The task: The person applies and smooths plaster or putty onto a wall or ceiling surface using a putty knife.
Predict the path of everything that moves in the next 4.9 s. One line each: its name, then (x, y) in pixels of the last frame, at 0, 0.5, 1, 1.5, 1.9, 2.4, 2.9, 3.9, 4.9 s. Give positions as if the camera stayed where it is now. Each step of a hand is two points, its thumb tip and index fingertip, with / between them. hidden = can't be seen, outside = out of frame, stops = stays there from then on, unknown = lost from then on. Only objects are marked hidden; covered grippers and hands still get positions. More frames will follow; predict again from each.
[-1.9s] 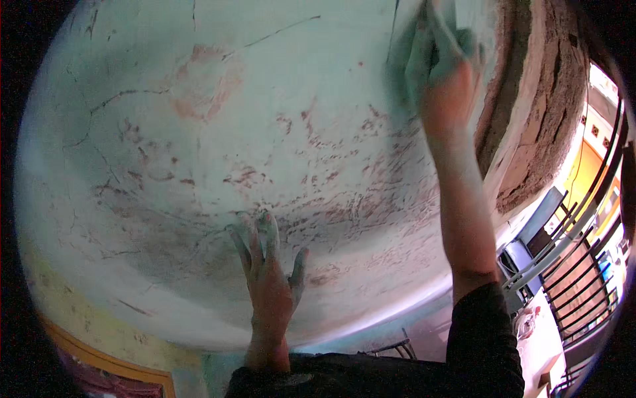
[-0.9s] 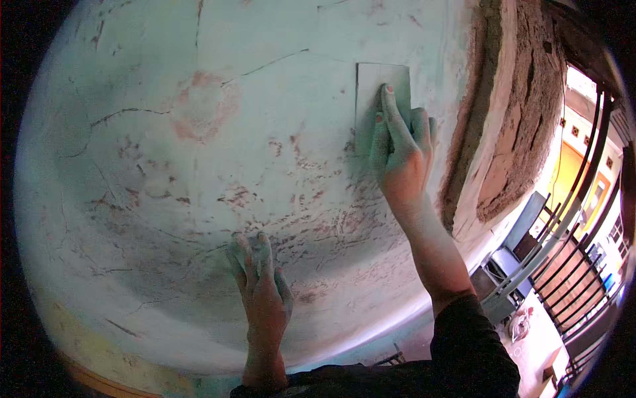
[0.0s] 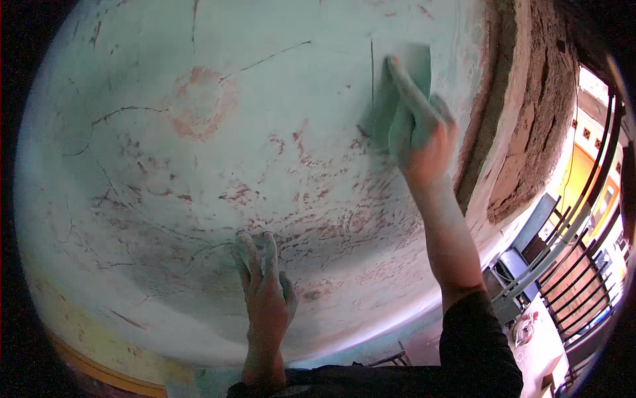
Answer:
dusty green sandpaper sheet: (401, 90) (406, 81) (404, 98) (413, 86) (408, 90) (409, 83) (404, 73) (355, 288) (349, 304)
left hand: (278, 277)/(266, 237) (285, 273)/(269, 238) (295, 273)/(270, 239) (296, 273)/(272, 240) (299, 274)/(270, 238) (301, 274)/(271, 237) (303, 275)/(271, 237) (345, 284)/(336, 279) (329, 297)/(327, 297)
right hand: (404, 107)/(392, 66) (393, 105)/(404, 72) (387, 137)/(396, 86) (395, 109)/(408, 59) (381, 115)/(394, 52) (394, 107)/(401, 60) (391, 107)/(378, 81) (400, 275)/(344, 296) (376, 291)/(360, 306)

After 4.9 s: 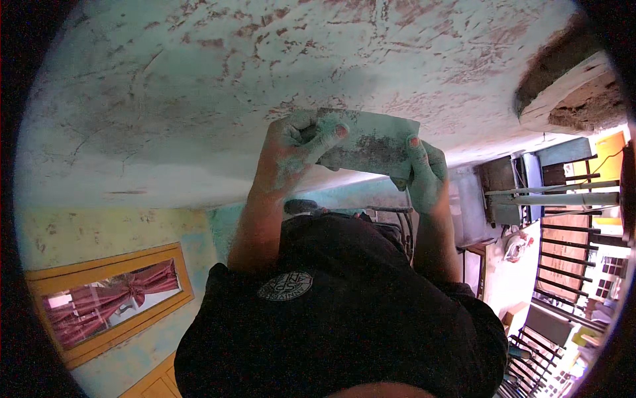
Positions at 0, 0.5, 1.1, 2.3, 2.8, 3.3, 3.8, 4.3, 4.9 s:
dusty green sandpaper sheet: (368, 143) (350, 145) (343, 144) (350, 165) (410, 99) hidden hidden hidden hidden
left hand: (340, 127)/(338, 127) (318, 121)/(322, 129) (306, 121)/(316, 130) (329, 166)/(334, 153) (282, 133)/(283, 119) (211, 133)/(180, 123) (222, 127)/(185, 118) stops
right hand: (412, 134)/(382, 148) (381, 161)/(372, 147) (387, 157)/(377, 137) (378, 142)/(347, 147) (398, 135)/(406, 89) unknown

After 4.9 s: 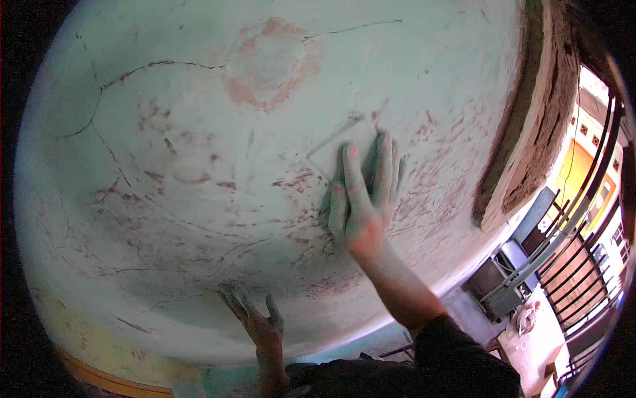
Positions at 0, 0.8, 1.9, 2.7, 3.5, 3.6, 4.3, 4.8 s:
dusty green sandpaper sheet: (351, 159) (408, 143) (418, 121) (445, 101) (450, 90) (473, 38) (389, 92) (366, 76)
left hand: (268, 295)/(234, 282) (264, 296)/(233, 282) (278, 284)/(248, 266) (279, 283)/(250, 266) (278, 282)/(249, 266) (278, 283)/(249, 265) (282, 288)/(256, 269) (282, 290)/(258, 269)
right hand: (336, 157)/(348, 110) (400, 158)/(413, 131) (391, 178)/(398, 149) (428, 120)/(441, 84) (442, 93)/(455, 63) (455, 61)/(465, 33) (378, 81)/(390, 33) (342, 85)/(356, 25)

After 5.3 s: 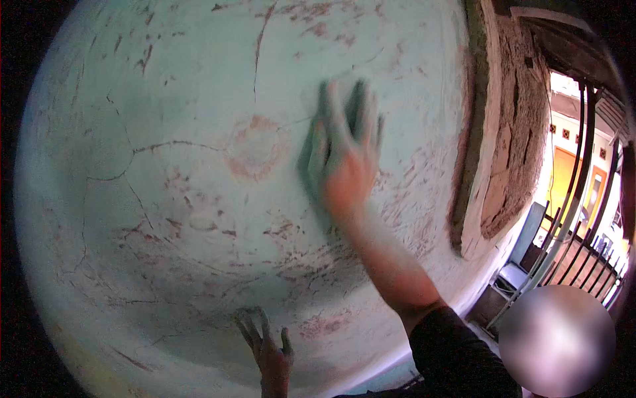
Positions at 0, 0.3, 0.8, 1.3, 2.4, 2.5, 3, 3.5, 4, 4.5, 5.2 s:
dusty green sandpaper sheet: (343, 104) (317, 123) (339, 54) (380, 32) (377, 10) (341, 49) (247, 67) (180, 185) (160, 199) (113, 68) (215, 19)
left hand: (285, 331)/(258, 310) (287, 330)/(261, 310) (290, 329)/(261, 308) (289, 327)/(261, 307) (304, 330)/(271, 311) stops
right hand: (323, 117)/(327, 75) (307, 123)/(306, 81) (326, 51)/(332, 17) (364, 33)/(377, 7) (363, 28)/(367, 2) (333, 54)/(334, 23) (249, 75)/(239, 45) (197, 190)/(163, 183) (168, 203)/(142, 197) (106, 93)/(103, 68) (220, 24)/(207, 3)

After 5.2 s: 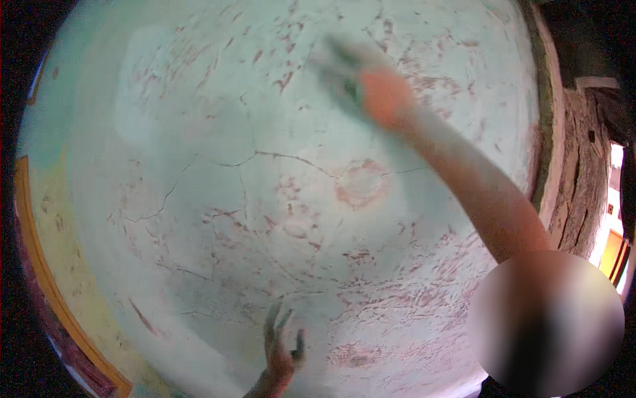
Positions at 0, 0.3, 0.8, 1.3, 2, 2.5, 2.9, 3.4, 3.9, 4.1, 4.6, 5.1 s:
dusty green sandpaper sheet: (341, 65) (466, 109) (472, 201) (447, 265) (442, 314) (442, 308) (430, 306) (434, 282) (433, 270) (421, 288) (389, 310) (373, 312)
left hand: (302, 332)/(290, 313) (286, 317)/(278, 299) (307, 326)/(296, 303) (311, 330)/(296, 304) (321, 339)/(302, 314) (323, 339)/(300, 315) (325, 340)/(302, 315) (327, 340)/(305, 316) (329, 340)/(312, 315) (325, 343)/(307, 318) (327, 341)/(305, 316) unknown
right hand: (345, 71)/(335, 48) (446, 118)/(449, 89) (454, 225)/(466, 203) (431, 280)/(449, 261) (433, 314)/(449, 299) (434, 312)/(447, 297) (416, 305)/(427, 289) (413, 289)/(429, 269) (416, 287)/(433, 268) (403, 301)/(417, 282) (384, 305)/(387, 284) (365, 310)/(372, 286)

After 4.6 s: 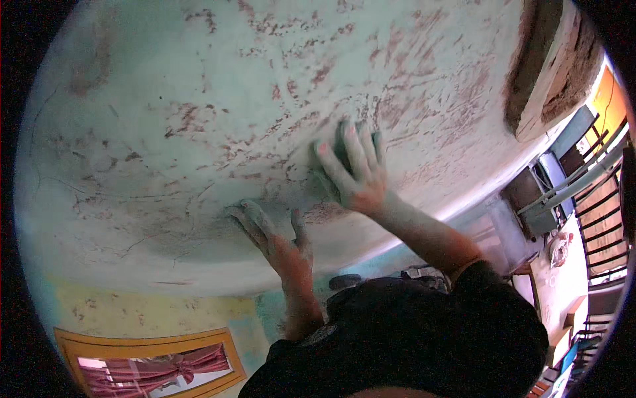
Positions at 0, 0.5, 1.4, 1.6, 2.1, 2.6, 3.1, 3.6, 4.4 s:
dusty green sandpaper sheet: (336, 154) (306, 173) (271, 195) (283, 99) (350, 101) (401, 107) (420, 112) (426, 121) (452, 63)
right hand: (328, 144)/(310, 113) (295, 171)/(277, 135) (271, 199)/(243, 170) (273, 175)/(248, 145) (305, 130)/(302, 84) (390, 147)/(409, 114) (402, 134)/(429, 99) (405, 129)/(421, 98) (431, 96)/(444, 64)

